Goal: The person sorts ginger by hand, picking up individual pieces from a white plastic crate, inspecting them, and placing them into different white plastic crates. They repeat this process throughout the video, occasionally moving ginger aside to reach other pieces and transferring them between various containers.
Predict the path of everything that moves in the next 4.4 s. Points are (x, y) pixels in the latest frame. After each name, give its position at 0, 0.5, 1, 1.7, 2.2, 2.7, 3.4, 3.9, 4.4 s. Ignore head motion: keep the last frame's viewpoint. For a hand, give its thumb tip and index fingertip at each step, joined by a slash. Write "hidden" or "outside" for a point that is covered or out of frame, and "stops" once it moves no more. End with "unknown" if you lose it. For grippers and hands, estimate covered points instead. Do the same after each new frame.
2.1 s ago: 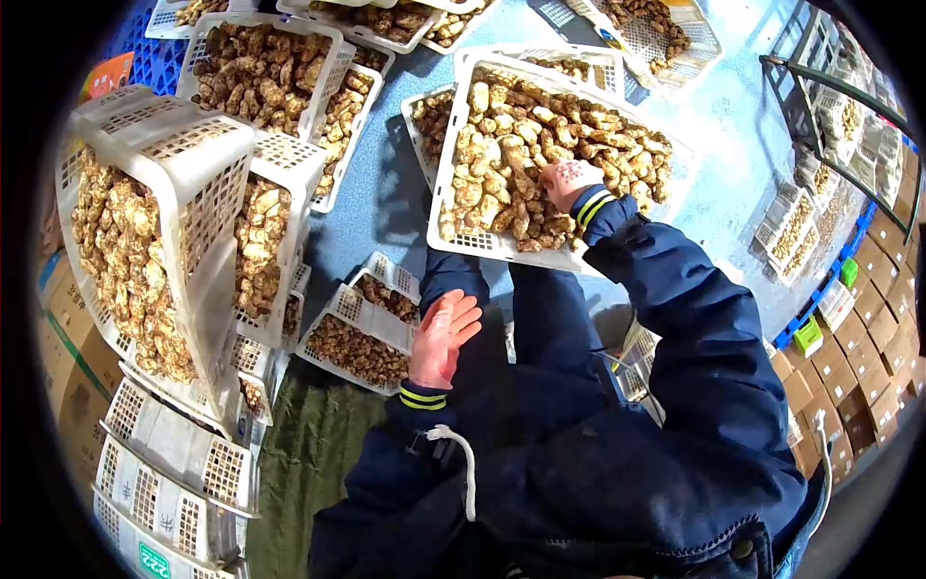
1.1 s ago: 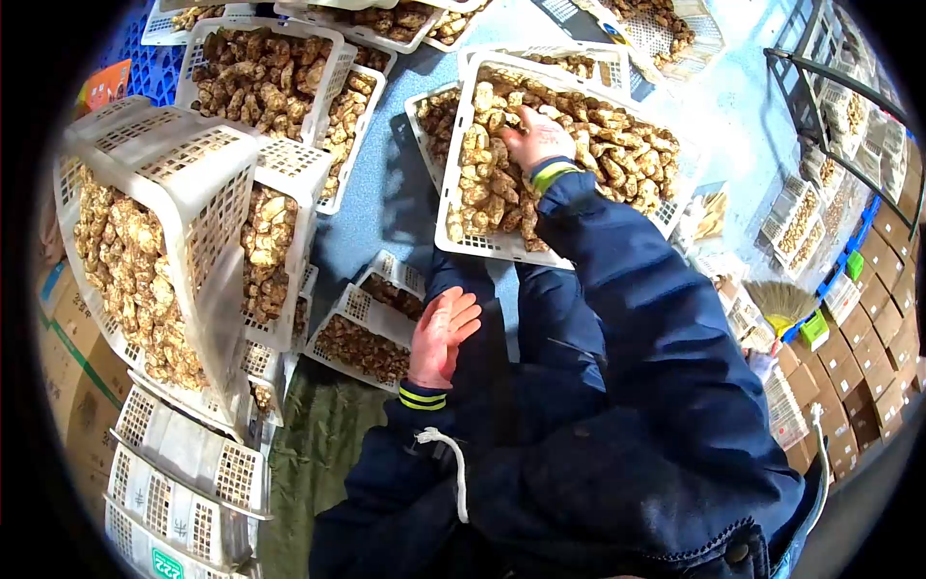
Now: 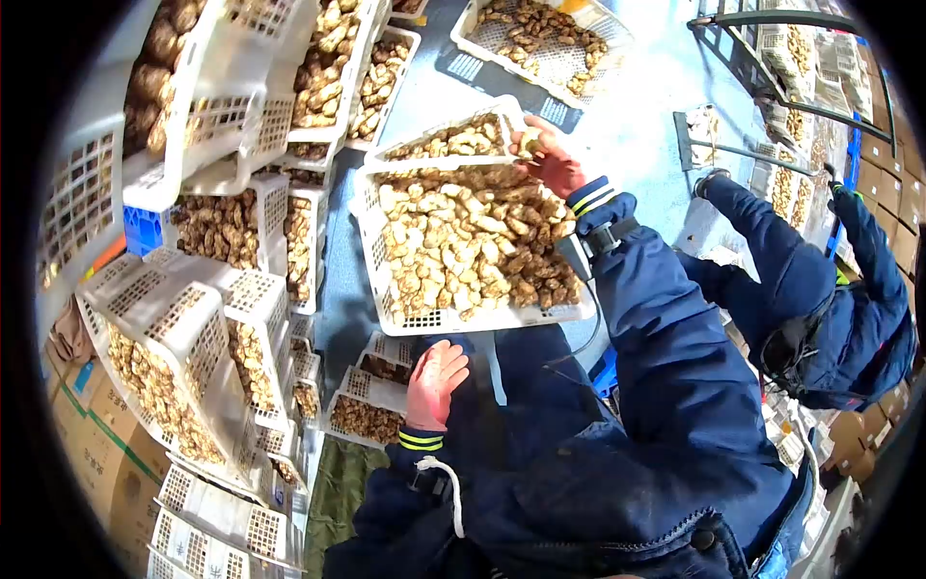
white plastic crate of ginger: (475, 243) (475, 243) (475, 243) (475, 243) (475, 243) (475, 243) (475, 243) (485, 242) (505, 356)
small ginger piece: (528, 145) (604, 109) hidden hidden hidden hidden hidden hidden hidden
oval ginger piece: hidden hidden hidden hidden (420, 235) (438, 228) hidden hidden hidden
left hand: (437, 356)/(449, 343) (465, 339)/(483, 331) (467, 342)/(481, 331) (369, 382)/(386, 369) (373, 387)/(388, 372) (385, 382)/(400, 369) (369, 359)/(365, 343) (369, 277)/(372, 268) (243, 434)/(248, 410)
right hand: (545, 132)/(527, 117) (613, 93)/(610, 86) (606, 110)/(592, 106) (461, 225)/(456, 209) (417, 232)/(427, 219) (458, 216)/(449, 207) (498, 247)/(502, 229) (612, 231)/(609, 230) (734, 322)/(725, 313)

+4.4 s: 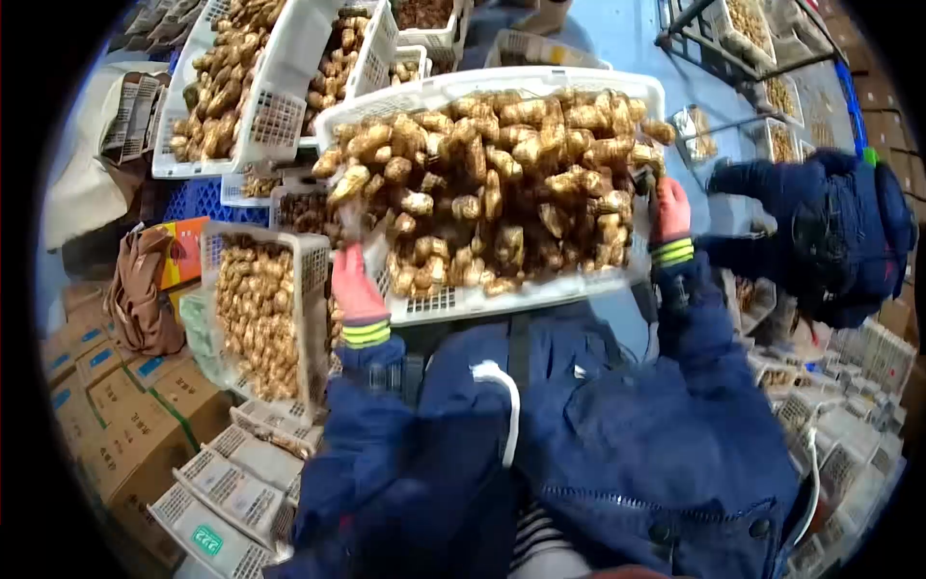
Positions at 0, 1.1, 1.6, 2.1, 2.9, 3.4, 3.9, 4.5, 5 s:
white plastic crate of ginger: (495, 191) (489, 205) (504, 244) (490, 213) (493, 229) (509, 241) (507, 233) (499, 229) (499, 229)
left hand: (343, 257)/(351, 247) (307, 289)/(322, 283) (346, 280)/(361, 280) (320, 267)/(336, 266) (355, 273)/(370, 275) (436, 288)/(439, 280) (449, 285)/(442, 273) (442, 300)/(448, 294) (441, 303)/(450, 298)
right hand: (662, 182)/(657, 183) (704, 181)/(693, 177) (664, 186)/(655, 189) (680, 155)/(670, 157) (642, 165)/(638, 170) (611, 183)/(608, 188) (595, 180)/(597, 182) (503, 211)/(500, 197) (458, 225)/(456, 213)

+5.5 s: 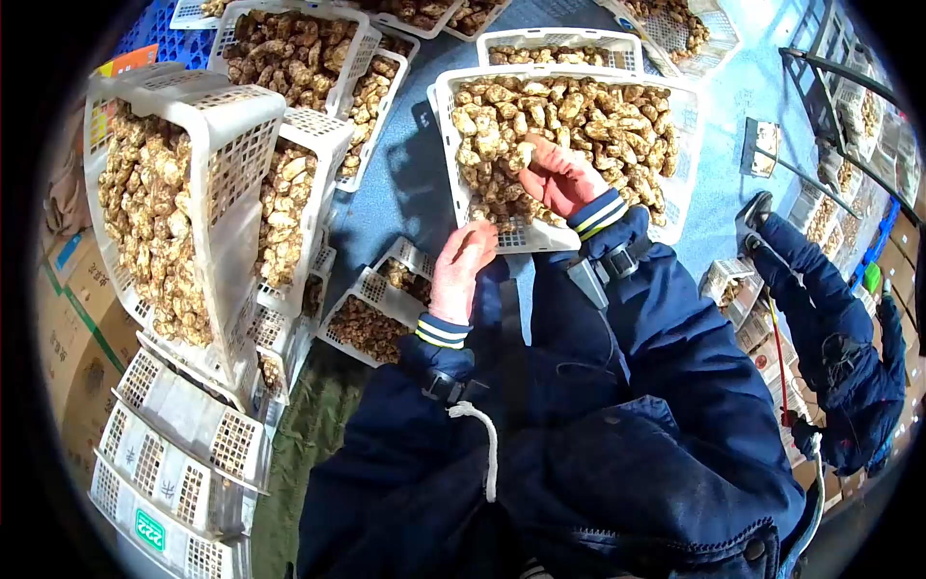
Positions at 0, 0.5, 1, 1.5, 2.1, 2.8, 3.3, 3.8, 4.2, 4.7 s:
small round ginger piece: (522, 153) (438, 237) (380, 255) (354, 273) (366, 266) hidden hidden hidden hidden hidden
left hand: (478, 237)/(483, 219) (455, 231)/(448, 211) (396, 252)/(393, 233) (375, 266)/(360, 253) (379, 255)/(357, 244) (230, 427)/(233, 400) (436, 297)/(461, 284) (423, 285)/(442, 273) stops
right hand: (549, 150)/(530, 133) (482, 204)/(477, 208) (514, 160)/(525, 140) (497, 138)/(494, 115) (458, 177)/(454, 161) (502, 171)/(504, 157) (490, 172)/(475, 148) (480, 148)/(467, 118) (491, 157)/(498, 136) (525, 158)/(524, 151)

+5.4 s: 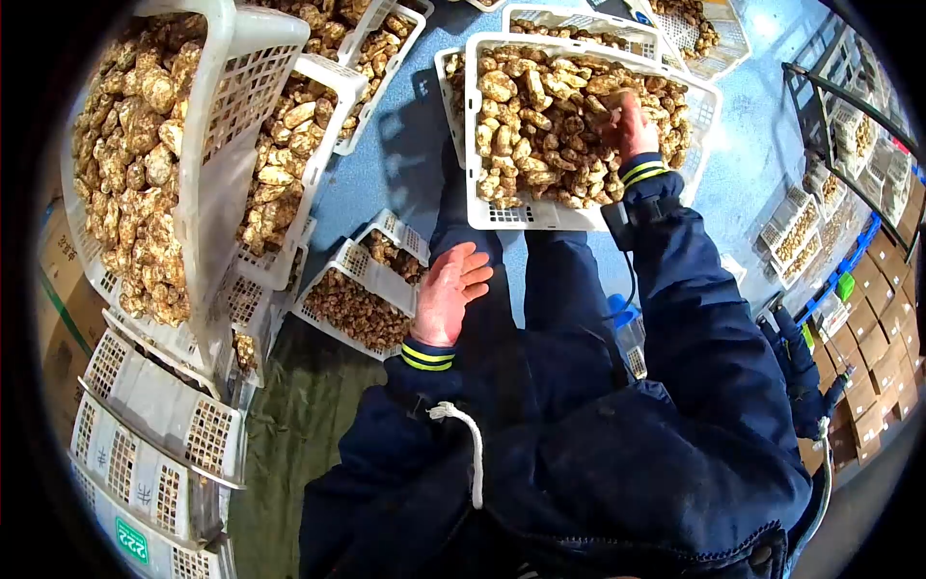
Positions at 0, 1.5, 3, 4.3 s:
left hand: (453, 257)/(470, 244) (447, 259)/(464, 248) (488, 244)/(498, 236) (467, 250)/(482, 242)
right hand: (624, 95)/(609, 95) (541, 166)/(522, 166) (564, 166)/(575, 144) (541, 160)/(532, 170)

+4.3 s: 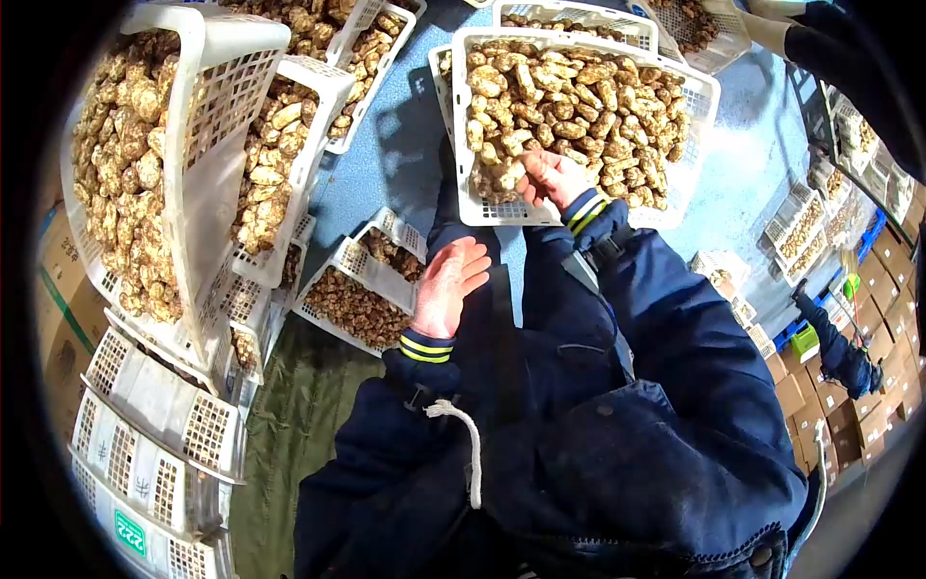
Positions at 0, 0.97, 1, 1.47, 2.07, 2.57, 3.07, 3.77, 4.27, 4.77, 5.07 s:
slender curved ginger piece: (512, 172) (733, 104) (740, 102) (770, 107) (807, 115) (778, 95) (746, 82) hidden hidden hidden hidden
left hand: (454, 246)/(471, 238) (536, 221)/(542, 214) (541, 218)/(545, 212) (624, 197)/(621, 186) (686, 196)/(681, 190) (679, 186)/(669, 197) (652, 194)/(643, 188) (624, 221)/(624, 202) (566, 235)/(570, 233) (450, 260)/(465, 254) (441, 261)/(458, 255)
right hand: (529, 154)/(521, 165) (747, 96)/(736, 78) (754, 95)/(744, 79) (751, 92)/(743, 79) (823, 115)/(807, 88) (790, 92)/(776, 75) (760, 81)/(752, 78) (754, 98)/(743, 92) (593, 147)/(586, 134) (526, 164)/(538, 151) (488, 177)/(501, 166)

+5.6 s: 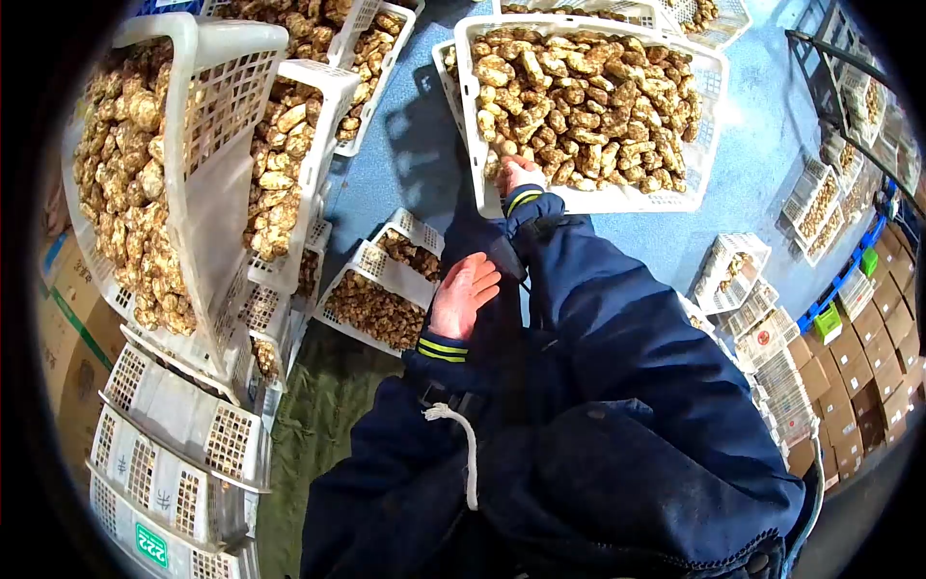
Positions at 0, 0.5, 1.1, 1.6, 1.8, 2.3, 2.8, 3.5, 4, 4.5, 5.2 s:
pale oblong ginger piece: hidden hidden (500, 160) (498, 212) (491, 230) (477, 237) (500, 240) (481, 254) (480, 236) (475, 232) (518, 210)
plump oblong ginger piece: hidden hidden hidden hidden hidden hidden hidden (478, 227) (475, 216) (472, 212) (553, 161)
left hand: (465, 259)/(480, 252) (463, 263)/(479, 254) (467, 256)/(481, 248) (481, 220)/(478, 198) (481, 227)/(484, 211) (443, 219)/(477, 216) (477, 218)/(490, 196) (477, 224)/(484, 210) (443, 214)/(467, 200) (434, 212)/(463, 197) (488, 212)/(497, 197)
right hand: (503, 155)/(501, 148) (493, 160)/(496, 149) (512, 161)/(511, 148) (523, 213)/(503, 195) (544, 164)/(542, 135) (581, 110)/(579, 112) (589, 129)/(572, 153) (546, 116)/(529, 93) (546, 140)/(549, 128) (485, 217)/(469, 184) (580, 150)/(547, 139)

